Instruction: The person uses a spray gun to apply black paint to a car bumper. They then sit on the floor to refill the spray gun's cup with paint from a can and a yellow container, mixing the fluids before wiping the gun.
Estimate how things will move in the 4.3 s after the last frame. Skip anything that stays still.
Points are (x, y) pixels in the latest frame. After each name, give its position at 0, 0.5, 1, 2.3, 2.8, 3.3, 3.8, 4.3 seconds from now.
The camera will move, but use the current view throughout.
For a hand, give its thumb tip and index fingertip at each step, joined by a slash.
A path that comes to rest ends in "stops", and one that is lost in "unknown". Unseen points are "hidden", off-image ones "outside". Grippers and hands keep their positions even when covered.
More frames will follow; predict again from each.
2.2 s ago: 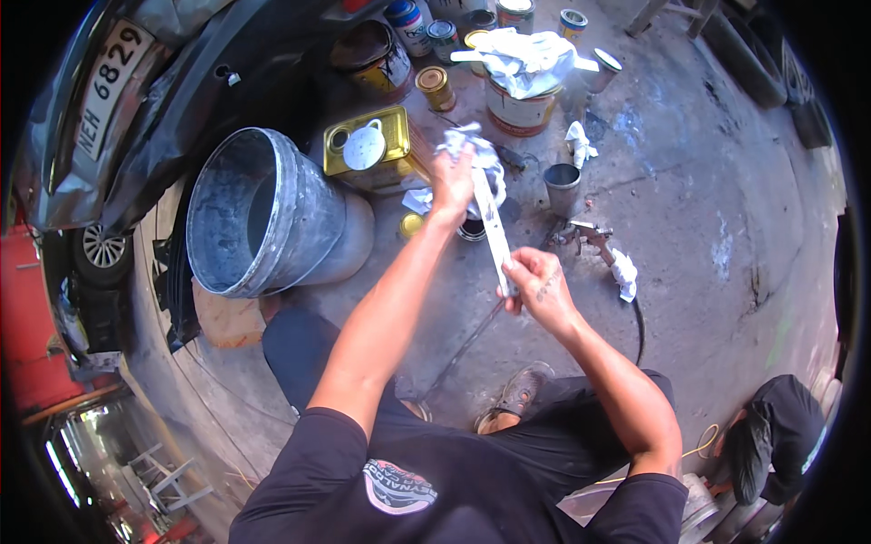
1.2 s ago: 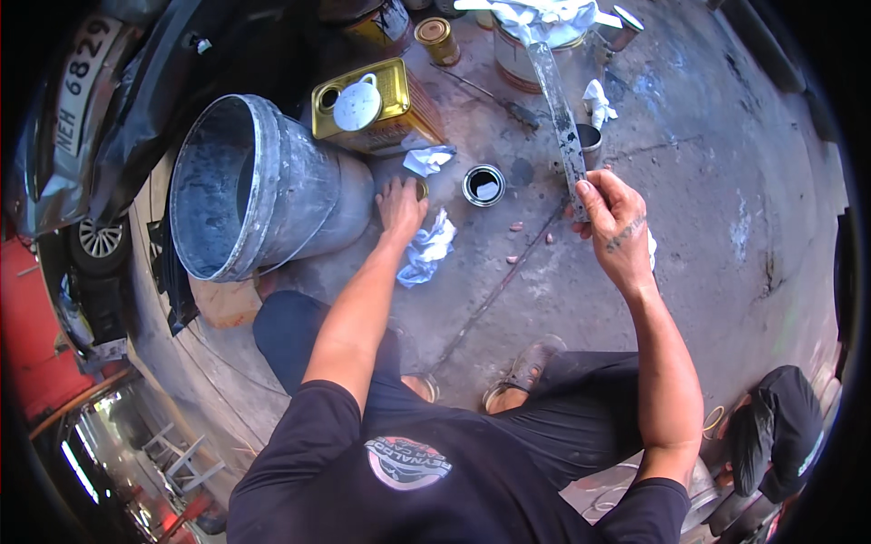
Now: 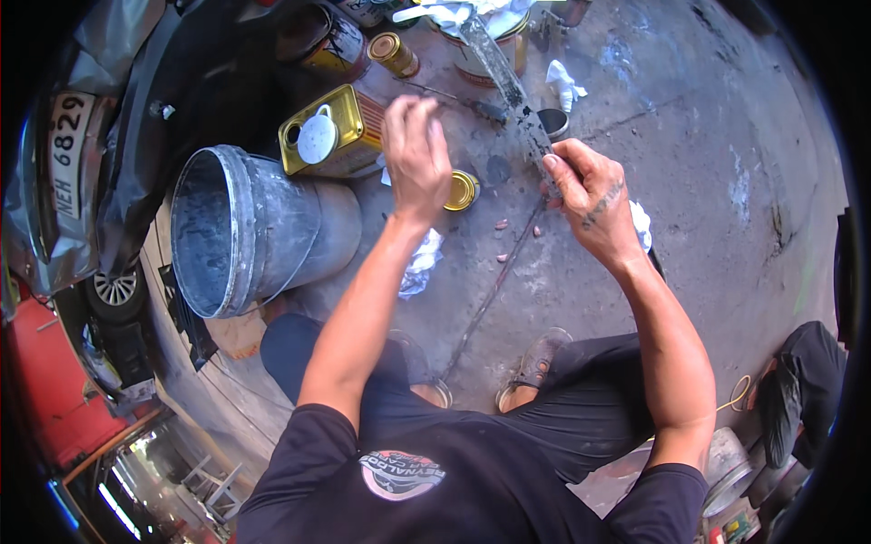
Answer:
flat metal stirring stick: (512, 95) (513, 92) (506, 87) (563, 40) (575, 34) (679, 134) (731, 164) hidden
small round gold lid: (459, 190) (460, 188) (452, 189) (453, 182) (291, 50) hidden hidden hidden
small paint can with blue, white and yellow label: (463, 190) (463, 190) (463, 190) (459, 185) (317, 50) (309, 112) (324, 105) hidden
left hand: (441, 129)/(436, 109) (458, 187)/(450, 162) (429, 151)/(424, 129) (459, 205)/(449, 145) (308, 65)/(282, 28) (305, 106)/(292, 84) (314, 115)/(308, 93) (389, 15)/(391, 9)
right hand: (548, 161)/(550, 161) (551, 157)/(554, 160) (547, 155)/(550, 160) (563, 81)/(556, 87) (596, 100)/(587, 100) (684, 194)/(676, 198) (728, 225)/(719, 232) (825, 256)/(811, 258)

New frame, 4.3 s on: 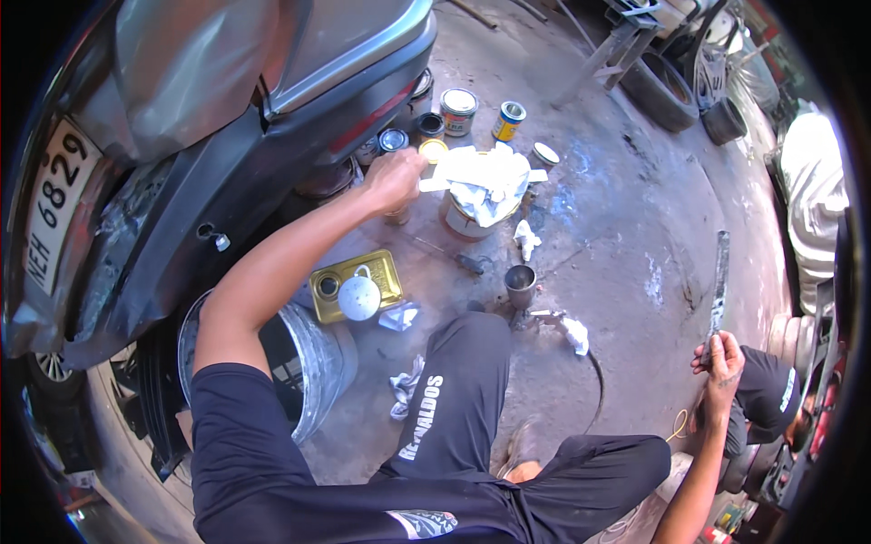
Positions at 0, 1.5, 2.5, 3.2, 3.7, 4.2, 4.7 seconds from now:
flat metal stirring stick: (719, 292) (648, 283) (631, 271) (398, 259) (383, 274) stops
crumpled white rag: (404, 388) (404, 388) (404, 388) (412, 383) (417, 380) (435, 361) (562, 273)
left hand: (415, 180)/(414, 172) (485, 197)/(490, 185) (557, 311)/(566, 299) (435, 346)/(440, 331) (415, 402)/(408, 376) (430, 376)/(440, 356) (564, 300)/(567, 276)
right hand: (717, 334)/(708, 337) (658, 323)/(651, 327) (646, 305)/(640, 305) (435, 276)/(434, 276) (447, 266)/(445, 252) (531, 282)/(526, 273) (591, 270)/(571, 255)

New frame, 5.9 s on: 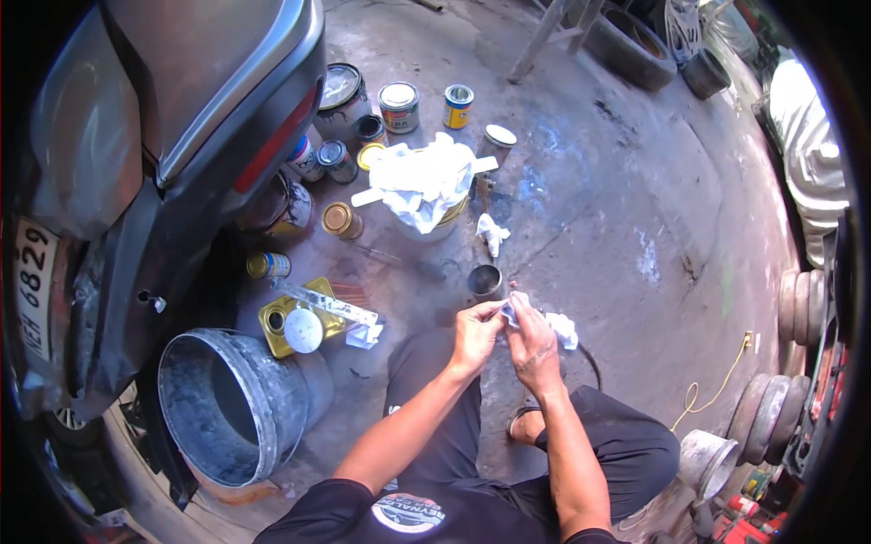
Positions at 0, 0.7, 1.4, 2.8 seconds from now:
crumpled white rag: (510, 314) (442, 304) (402, 337) (395, 331)
left hand: (509, 307)/(515, 300) (443, 331)/(449, 319) (405, 350)/(403, 340) (409, 353)/(406, 341)
right hand: (515, 328)/(515, 299) (545, 312)/(547, 290) (534, 325)/(523, 316) (480, 290)/(473, 278)

